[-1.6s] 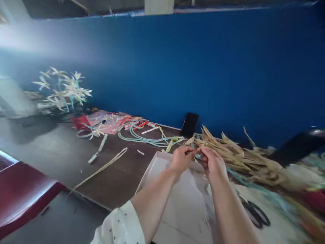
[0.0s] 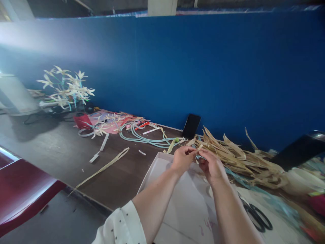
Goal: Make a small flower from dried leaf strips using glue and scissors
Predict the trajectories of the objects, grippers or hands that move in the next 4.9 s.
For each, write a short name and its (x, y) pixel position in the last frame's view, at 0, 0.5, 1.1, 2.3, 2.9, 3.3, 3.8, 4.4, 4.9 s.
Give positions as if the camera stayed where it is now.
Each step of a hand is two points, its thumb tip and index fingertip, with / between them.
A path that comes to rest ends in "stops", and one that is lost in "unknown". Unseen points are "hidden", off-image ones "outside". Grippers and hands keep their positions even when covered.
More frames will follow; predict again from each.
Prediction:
small dried-leaf flower: (199, 149) (199, 148) (199, 148) (195, 145) (194, 145) (192, 143) (191, 143) (193, 144) (194, 145)
left hand: (197, 152)/(197, 151) (197, 151)/(197, 152) (197, 151)/(197, 151) (192, 149)/(194, 150) (192, 150)/(194, 151) (190, 147)/(191, 147) (191, 146)/(192, 147) (194, 147)/(195, 149) (194, 148)/(195, 149)
right hand: (200, 151)/(199, 149) (198, 152)/(199, 149) (198, 152)/(198, 149) (197, 150)/(196, 148) (196, 150)/(195, 147) (199, 150)/(202, 146) (210, 145)/(214, 143) (219, 180)/(218, 182) (216, 185)/(213, 185)

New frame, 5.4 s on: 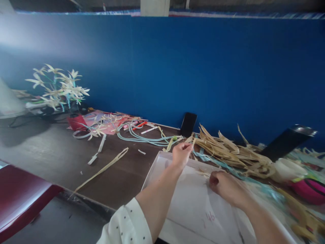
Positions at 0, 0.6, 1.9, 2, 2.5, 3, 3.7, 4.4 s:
small dried-leaf flower: (192, 142) (190, 140) (193, 143) (194, 143) (199, 144) (201, 146) stops
short pale leaf strip: (209, 180) (200, 143) (203, 149) (203, 149) (207, 146) stops
left hand: (193, 145)/(193, 146) (190, 144)/(191, 144) (193, 146)/(193, 147) (193, 146)/(193, 147) (198, 148)/(196, 148) (200, 149)/(198, 150) (201, 149)/(199, 152) (200, 149)/(199, 149)
right hand: (214, 183)/(212, 184) (197, 146)/(199, 147) (198, 150)/(203, 153) (199, 150)/(203, 152) (202, 149)/(205, 149) stops

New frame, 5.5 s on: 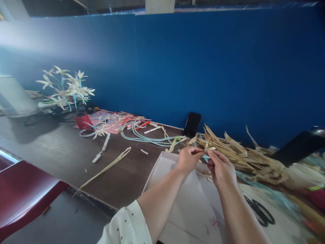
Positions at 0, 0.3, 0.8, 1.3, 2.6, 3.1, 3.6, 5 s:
small dried-leaf flower: (206, 147) (206, 147) (205, 146) (204, 146) (204, 150) (203, 150) (200, 146) (190, 140)
short pale leaf strip: (212, 148) (211, 148) (210, 149) (209, 148) (208, 151) (207, 151) (204, 147) hidden
yellow hot glue gun: (310, 214) (310, 214) (310, 214) (310, 214) (310, 214) (279, 179) (257, 153) (212, 150)
left hand: (204, 153)/(204, 152) (204, 152)/(203, 152) (204, 151)/(202, 151) (204, 150)/(202, 151) (205, 154)/(202, 153) (204, 154)/(202, 153) (200, 150)/(199, 149) (192, 142)/(191, 143)

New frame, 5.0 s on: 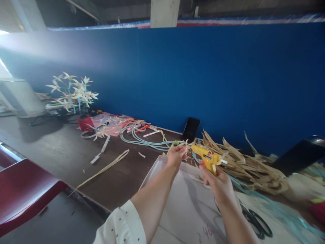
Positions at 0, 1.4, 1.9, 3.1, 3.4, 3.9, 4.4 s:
right hand: (202, 166)/(201, 164) (201, 167)/(209, 179) (201, 166)/(207, 177) (201, 165)/(205, 175) (201, 166)/(205, 176) (202, 165)/(204, 175) (201, 166)/(206, 178)

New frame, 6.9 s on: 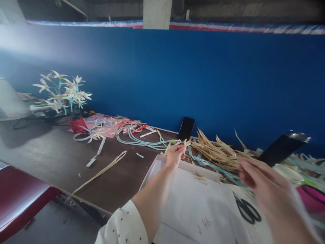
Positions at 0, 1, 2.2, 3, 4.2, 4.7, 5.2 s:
small dried-leaf flower: (186, 144) (191, 147) stops

